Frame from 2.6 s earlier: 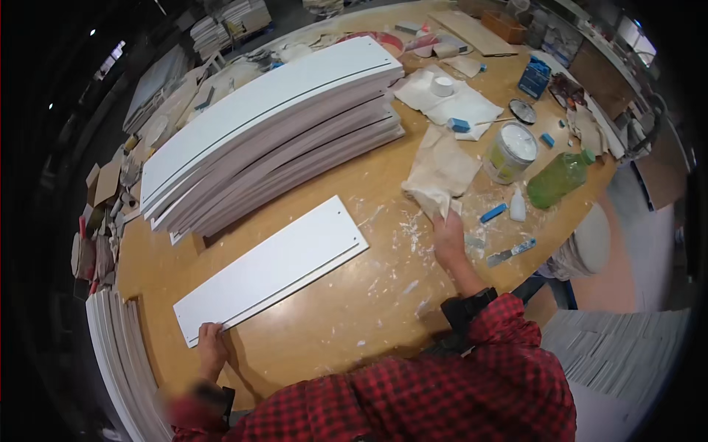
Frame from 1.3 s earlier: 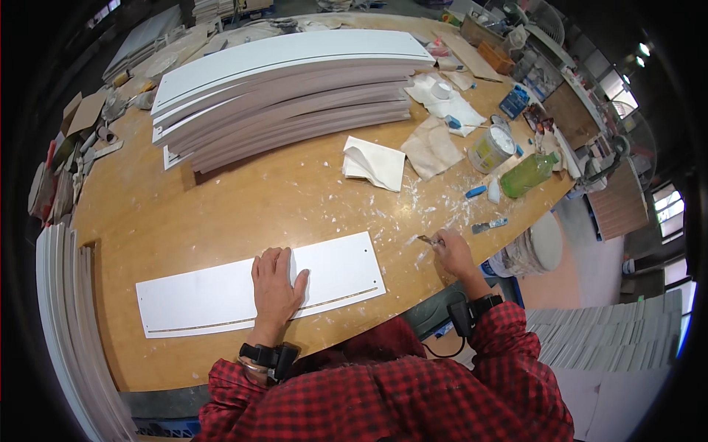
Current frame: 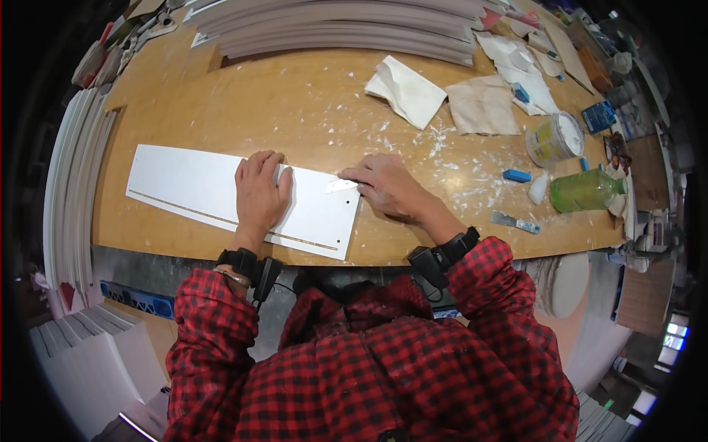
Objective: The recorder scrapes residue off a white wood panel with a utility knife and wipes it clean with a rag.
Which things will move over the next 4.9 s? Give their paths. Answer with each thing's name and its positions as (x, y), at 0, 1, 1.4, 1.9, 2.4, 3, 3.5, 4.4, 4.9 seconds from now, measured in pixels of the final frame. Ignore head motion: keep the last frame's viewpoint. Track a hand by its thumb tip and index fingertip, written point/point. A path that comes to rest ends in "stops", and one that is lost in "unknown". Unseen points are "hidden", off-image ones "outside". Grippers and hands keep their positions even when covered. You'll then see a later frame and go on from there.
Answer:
white wood panel: (238, 197) (238, 197) (237, 197) (237, 197) (238, 197) (241, 197) (242, 193) (273, 205) (270, 203)
metal utility knife blade: (342, 185) (343, 179) (345, 181) (347, 188) (338, 221) (328, 300) (339, 200) (373, 225) (372, 236)
left hand: (287, 173)/(280, 157) (288, 171)/(280, 155) (287, 170)/(279, 155) (287, 169)/(279, 155) (287, 169)/(279, 155) (284, 168)/(276, 155) (286, 171)/(281, 156) (241, 242)/(253, 183) (240, 241)/(251, 183)
right hand: (359, 183)/(346, 175) (360, 176)/(352, 172) (363, 180)/(355, 177) (363, 188)/(357, 184) (358, 220)/(350, 214) (342, 291)/(332, 291) (360, 211)/(354, 203) (387, 237)/(386, 225) (380, 254)/(381, 242)

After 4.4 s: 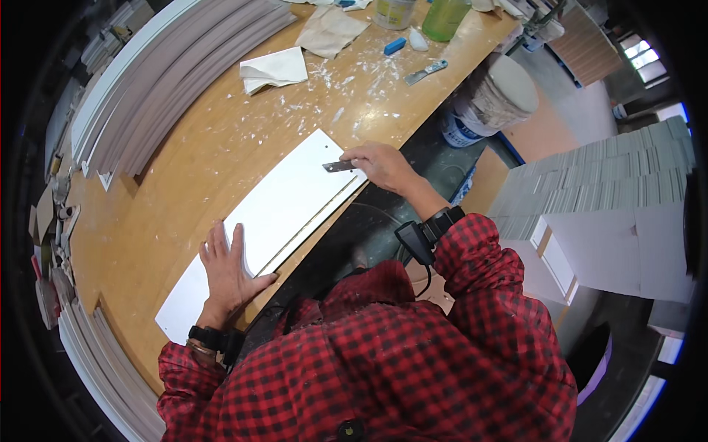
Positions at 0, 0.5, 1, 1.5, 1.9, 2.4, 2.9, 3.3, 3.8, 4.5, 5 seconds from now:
white wood panel: (263, 227) (260, 227) (278, 213) (277, 221) (283, 230) (287, 232) (285, 232) (261, 258) (243, 272) (234, 281) (241, 267)
metal utility knife blade: (340, 166) (347, 172) (293, 233) (288, 263) (320, 150) (347, 102) (226, 237) (299, 182) (220, 258) (183, 324) (178, 312)
left hand: (270, 277)/(236, 226) (268, 277)/(234, 228) (297, 254)/(258, 208) (199, 270)/(186, 256) (184, 289)/(176, 278) (181, 295)/(174, 285) (182, 291)/(174, 279) (184, 324)/(173, 311) (224, 348)/(200, 337) (234, 356)/(224, 348) (233, 358)/(224, 347)
right hand: (356, 162)/(347, 158) (364, 177)/(356, 169) (312, 239)/(303, 231) (293, 271)/(292, 268) (330, 164)/(324, 159) (356, 110)/(354, 105) (242, 248)/(235, 240) (308, 196)/(308, 188) (224, 267)/(217, 259) (194, 319)/(186, 318) (185, 309)/(180, 309)

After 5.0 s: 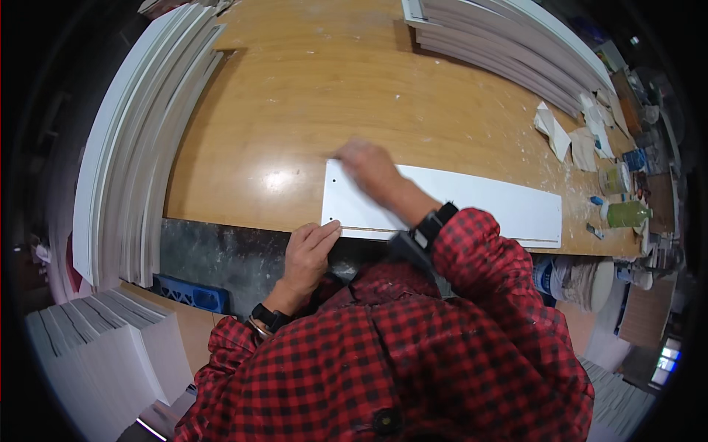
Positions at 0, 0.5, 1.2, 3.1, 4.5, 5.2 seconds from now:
white wood panel: (454, 204) (448, 200) (446, 204) (452, 210) (428, 217) (452, 211)
metal utility knife blade: (331, 156) (319, 157) (324, 221) (389, 193) (574, 202) (574, 202)
folded white rag: (552, 130) (552, 130) (552, 130) (552, 130) (553, 133) (479, 195)
left hand: (327, 244)/(339, 230) (327, 244)/(337, 229) (316, 228)/(308, 205) (329, 163)/(337, 156) (307, 154)/(315, 146) (318, 157)/(327, 149)
right hand: (343, 163)/(336, 156) (335, 163)/(330, 158) (345, 226)/(336, 221) (396, 209)/(389, 196) (529, 149)/(542, 134) (451, 236)/(450, 200)

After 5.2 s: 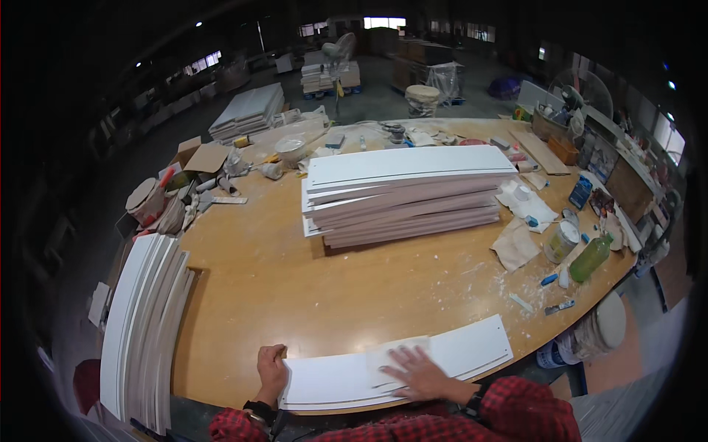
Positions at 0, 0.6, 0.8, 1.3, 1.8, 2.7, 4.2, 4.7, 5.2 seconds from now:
white wood panel: (398, 370) (413, 358) (428, 359) (428, 355) (364, 366) (381, 369) (406, 360) stops
folded white rag: (398, 360) (406, 345) (360, 365) (518, 314) (511, 282) (506, 288) (504, 293) stops
blue rectangular block: (549, 280) (549, 280) (549, 280) (549, 280) (549, 280) (549, 280) (498, 350) (494, 307) (532, 314)
left hand: (277, 354)/(281, 348) (279, 345)/(283, 340) (333, 358)/(331, 342) (323, 360)/(316, 341) (279, 362)/(273, 351) (322, 356)/(317, 343) (414, 327)/(410, 314) (416, 326)/(412, 314) (414, 332)/(412, 319)
right hand: (394, 393)/(383, 367) (399, 362)/(400, 339) (363, 380)/(356, 363) (501, 327)/(514, 311) (503, 300)/(501, 296) (500, 303)/(501, 286) (490, 351)/(495, 343) (485, 311)/(491, 305) (529, 312)/(529, 305)

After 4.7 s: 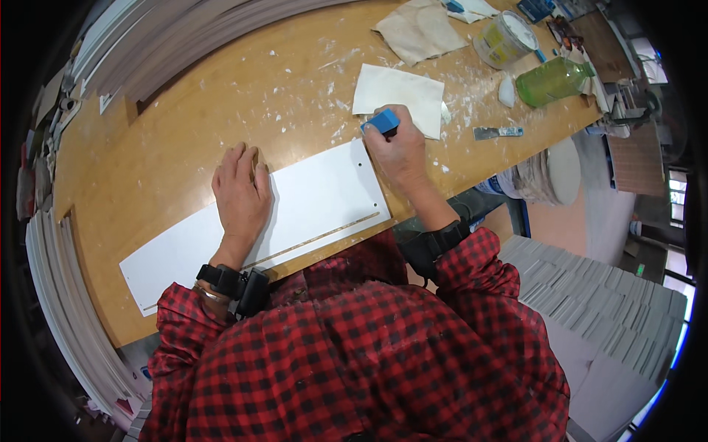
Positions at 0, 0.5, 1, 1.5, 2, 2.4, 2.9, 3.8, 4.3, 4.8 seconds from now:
white wood panel: (261, 221) (265, 224) (251, 229) (248, 222) (246, 224) hidden hidden (247, 229) stops
blue rectangular block: (381, 123) (453, 140) outside outside outside outside outside (488, 1) outside outside
left hand: (261, 168)/(253, 150) (263, 175)/(258, 157) (252, 188)/(249, 168) (257, 196)/(252, 178) (258, 194)/(251, 179) unknown
right hand: (368, 130)/(378, 119) (447, 136)/(448, 124) outside outside outside outside outside outside/(494, 3) outside outside

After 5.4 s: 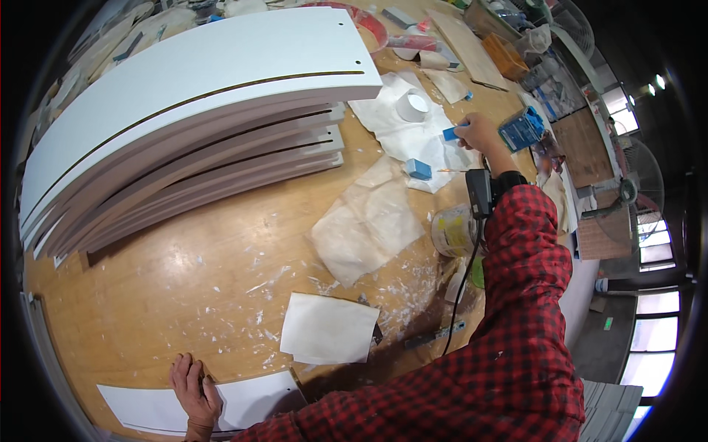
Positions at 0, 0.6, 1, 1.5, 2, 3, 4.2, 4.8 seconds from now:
white wood panel: (201, 407) (202, 405) (200, 409) (212, 399) (215, 399) (214, 396) (214, 403) (211, 397)
stained beige rag: (366, 222) (366, 222) (366, 222) (366, 222) (366, 222) (366, 222) (281, 335) (312, 400)
blue rectangular block: (455, 133) (442, 148) (459, 130) (344, 343) (311, 342) (412, 300) stops
left hand: (204, 380)/(196, 364) (204, 378)/(195, 363) (202, 378)/(194, 362) (205, 366)/(198, 349) (206, 364)/(201, 349) (201, 363)/(196, 347) (206, 366)/(201, 348) (207, 364)/(202, 348)
right hand: (454, 133)/(456, 134) (448, 147)/(448, 145) (478, 123)/(458, 111) (340, 346)/(339, 327) (306, 355)/(312, 331) (343, 341)/(349, 314) (287, 365)/(287, 355) (332, 414)/(325, 410)

